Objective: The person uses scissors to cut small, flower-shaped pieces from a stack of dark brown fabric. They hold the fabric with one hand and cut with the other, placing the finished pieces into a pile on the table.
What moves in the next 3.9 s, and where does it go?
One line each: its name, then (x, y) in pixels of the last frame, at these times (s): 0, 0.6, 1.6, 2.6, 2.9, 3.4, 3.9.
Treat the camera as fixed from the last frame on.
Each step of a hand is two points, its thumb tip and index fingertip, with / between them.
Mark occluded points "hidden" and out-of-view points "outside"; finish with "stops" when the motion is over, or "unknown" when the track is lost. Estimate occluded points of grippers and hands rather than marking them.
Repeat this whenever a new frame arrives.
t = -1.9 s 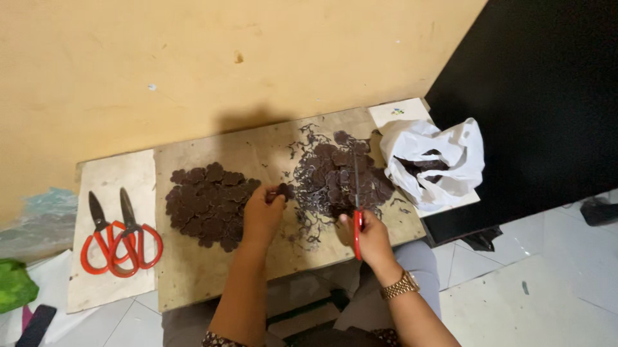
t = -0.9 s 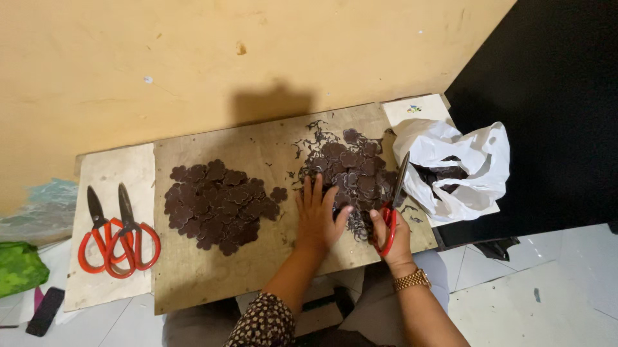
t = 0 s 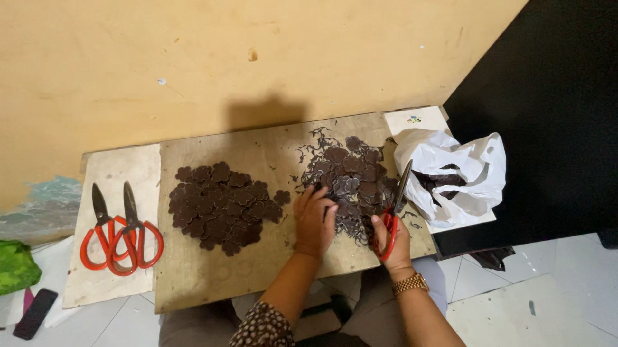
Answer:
red-handled scissors: (395, 211) (392, 212) (393, 214) (394, 222) (398, 223) (397, 221) (394, 220)
brown fabric flower piece: hidden (336, 200) (328, 216) (307, 193) (309, 197) (309, 204) (315, 234)
left hand: (333, 205)/(330, 202) (341, 197)/(338, 194) (332, 212)/(332, 202) (301, 204)/(298, 189) (302, 206)/(305, 200) (307, 208)/(310, 205) (321, 237)/(315, 225)

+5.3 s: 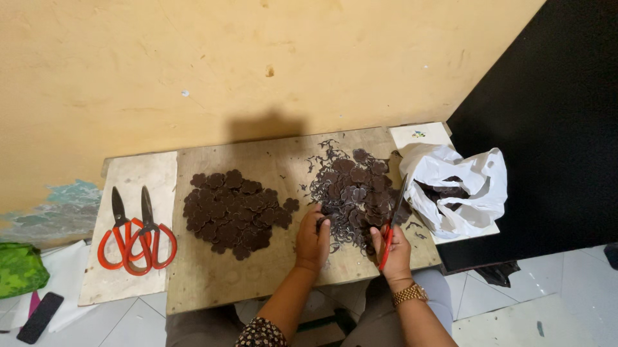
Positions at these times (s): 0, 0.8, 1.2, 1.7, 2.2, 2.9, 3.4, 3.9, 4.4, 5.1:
red-handled scissors: (391, 224) (391, 225) (395, 227) (392, 228) (388, 228) (381, 222) (378, 226) (380, 225) (375, 228) (371, 232)
brown fabric flower piece: (322, 222) (326, 223) (330, 224) (330, 224) (334, 223) (342, 210) (343, 216) (344, 214) (339, 219) (335, 224)
left hand: (328, 217)/(325, 214) (332, 218)/(329, 214) (338, 220)/(333, 213) (337, 219)/(332, 214) (341, 216)/(335, 209) (347, 208)/(342, 201) (350, 212)/(345, 204) (349, 211)/(344, 204) (346, 215)/(342, 208) (341, 219)/(337, 211)
right hand: (371, 227)/(378, 234) (370, 229)/(379, 236) (374, 230)/(383, 236) (372, 230)/(381, 237) (371, 229)/(383, 236) (371, 226)/(382, 229) (371, 231)/(385, 235) (372, 231)/(386, 234) (369, 236)/(381, 237) (368, 240)/(379, 241)

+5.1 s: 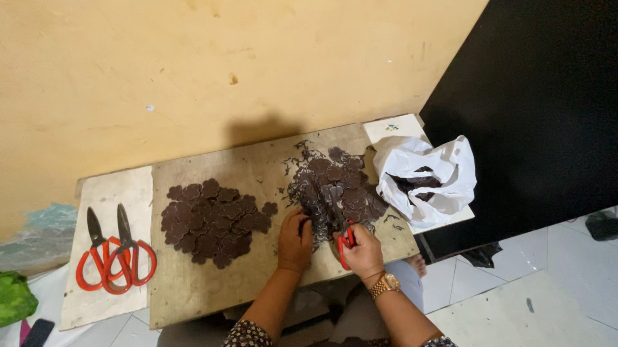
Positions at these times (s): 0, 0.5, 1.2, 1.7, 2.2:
red-handled scissors: (342, 228) (343, 218) (330, 191) (407, 147) (570, 28)
brown fabric flower piece: (303, 224) (306, 214) hidden hidden (541, 18)
left hand: (309, 218)/(305, 211) (311, 210)/(308, 204) (322, 176)/(319, 179) (341, 141)/(335, 148) (536, 17)/(535, 21)
right hand: (340, 237)/(350, 236) (338, 226)/(350, 227) (330, 196)/(336, 190) (399, 149)/(414, 153) (563, 36)/(572, 39)

